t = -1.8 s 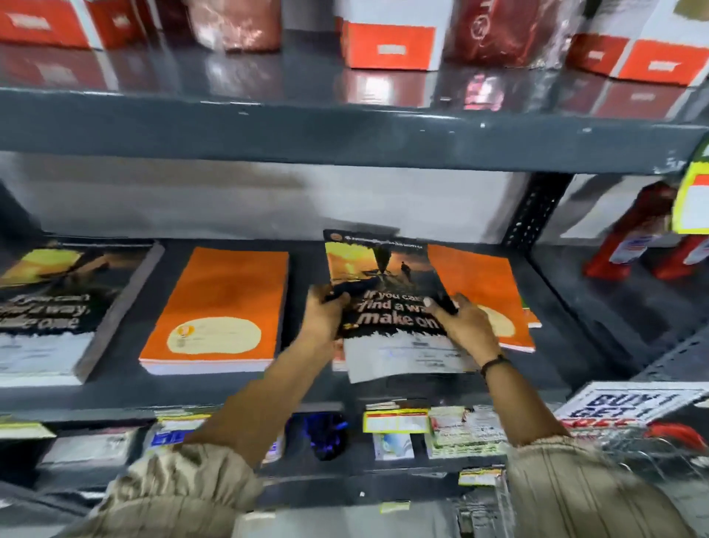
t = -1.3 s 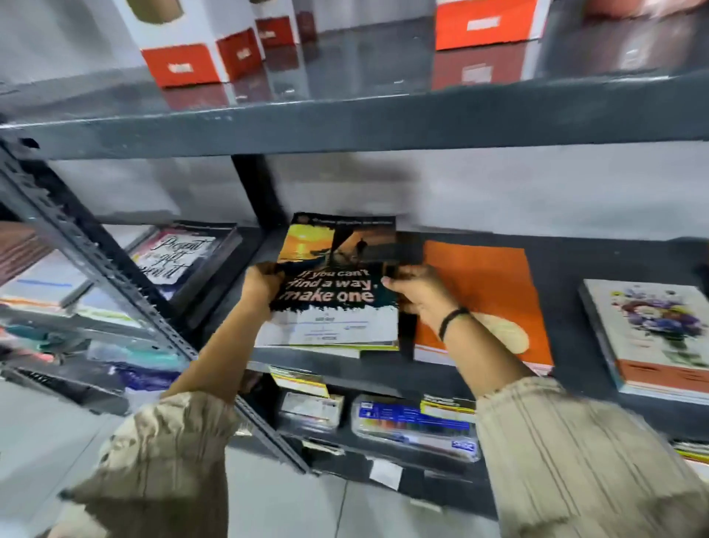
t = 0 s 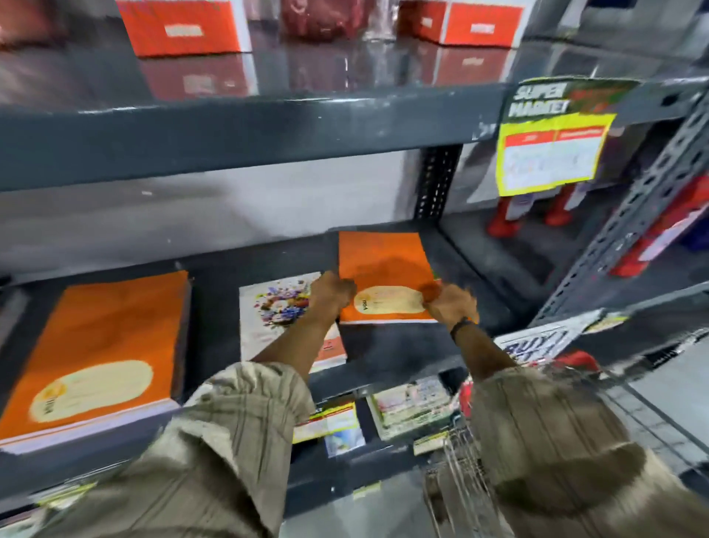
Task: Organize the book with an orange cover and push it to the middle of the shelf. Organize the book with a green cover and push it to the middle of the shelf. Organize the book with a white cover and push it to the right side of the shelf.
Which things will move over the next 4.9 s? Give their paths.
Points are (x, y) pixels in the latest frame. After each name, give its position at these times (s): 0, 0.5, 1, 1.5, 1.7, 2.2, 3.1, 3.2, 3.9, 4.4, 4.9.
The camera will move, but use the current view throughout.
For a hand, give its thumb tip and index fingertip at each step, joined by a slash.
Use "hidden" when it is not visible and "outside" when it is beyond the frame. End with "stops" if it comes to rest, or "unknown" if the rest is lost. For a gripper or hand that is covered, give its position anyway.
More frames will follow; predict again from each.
orange-cover book: (385, 275) (379, 259) (134, 295) (115, 339) (99, 341) stops
green-cover book: hidden (418, 269) (418, 269) (418, 269) (418, 269) (390, 275) (298, 318) (294, 317) (292, 315) (292, 315) hidden
white floral-cover book: hidden (400, 306) (400, 306) (400, 306) (400, 306) (400, 306) (400, 306) (399, 282) (375, 277) (305, 321) (288, 322)
stack of small floral notebooks: (288, 319) (288, 319) (288, 319) (288, 319) (288, 319) (288, 319) (288, 319) (288, 319) (288, 319) (288, 319) (289, 334)
left hand: (349, 284)/(348, 283) (336, 260)/(344, 260) (61, 336)/(76, 322) (44, 344)/(47, 331) (208, 297)/(213, 293) (384, 275)/(375, 274) (281, 316)/(269, 296) (314, 294)/(308, 273) (357, 266)/(348, 262) (220, 304)/(224, 305) (209, 284)/(251, 291)
right hand: (430, 296)/(436, 296) (411, 290)/(422, 289) (175, 316)/(189, 311) (162, 334)/(195, 328) (285, 285)/(292, 283) (421, 284)/(430, 266) (335, 302)/(357, 275) (373, 279)/(394, 262) (399, 294)/(404, 268) (350, 289)/(359, 282) (321, 259)/(301, 277)

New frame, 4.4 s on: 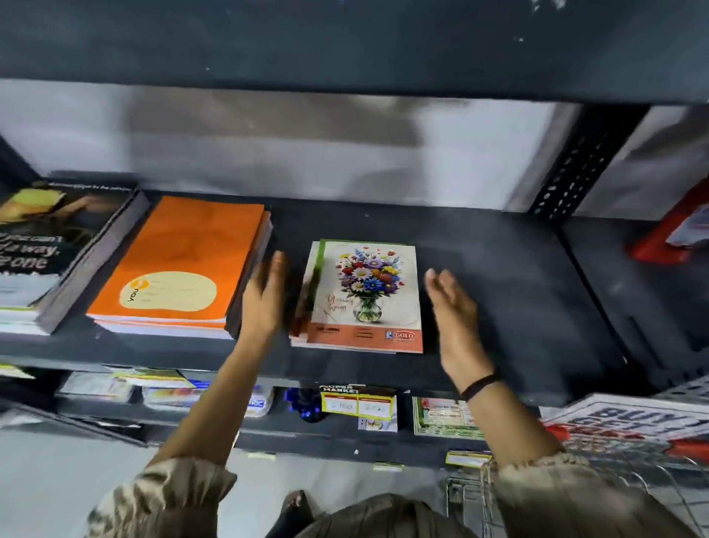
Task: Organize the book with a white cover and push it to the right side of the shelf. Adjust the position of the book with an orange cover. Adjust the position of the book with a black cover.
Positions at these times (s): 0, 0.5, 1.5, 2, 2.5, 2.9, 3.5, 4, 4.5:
black-cover book: (47, 244) (47, 244) (47, 244) (47, 244) (47, 244) (47, 244) (47, 244) (47, 244) (63, 246)
white floral-cover book: (366, 295) (349, 290) (349, 287) (357, 284) stops
stack of small floral notebooks: (357, 311) (343, 304) (347, 299) (358, 295) stops
stack of black-cover notebooks: (55, 258) (55, 258) (55, 258) (55, 258) (55, 258) (55, 258) (55, 258) (55, 258) (82, 258)
left hand: (284, 255)/(291, 256) (281, 231)/(321, 249) (307, 342)/(295, 301) (251, 316)/(244, 284) (117, 328)/(113, 285) (117, 325)/(113, 284) (116, 323)/(109, 290) (73, 316)/(66, 279) outside
right hand: (423, 276)/(437, 271) (400, 235)/(375, 248) (379, 349)/(391, 311) (327, 322)/(347, 289) (203, 329)/(223, 297) (206, 330)/(220, 304) (202, 330)/(217, 304) (122, 314)/(148, 280) outside/(29, 283)

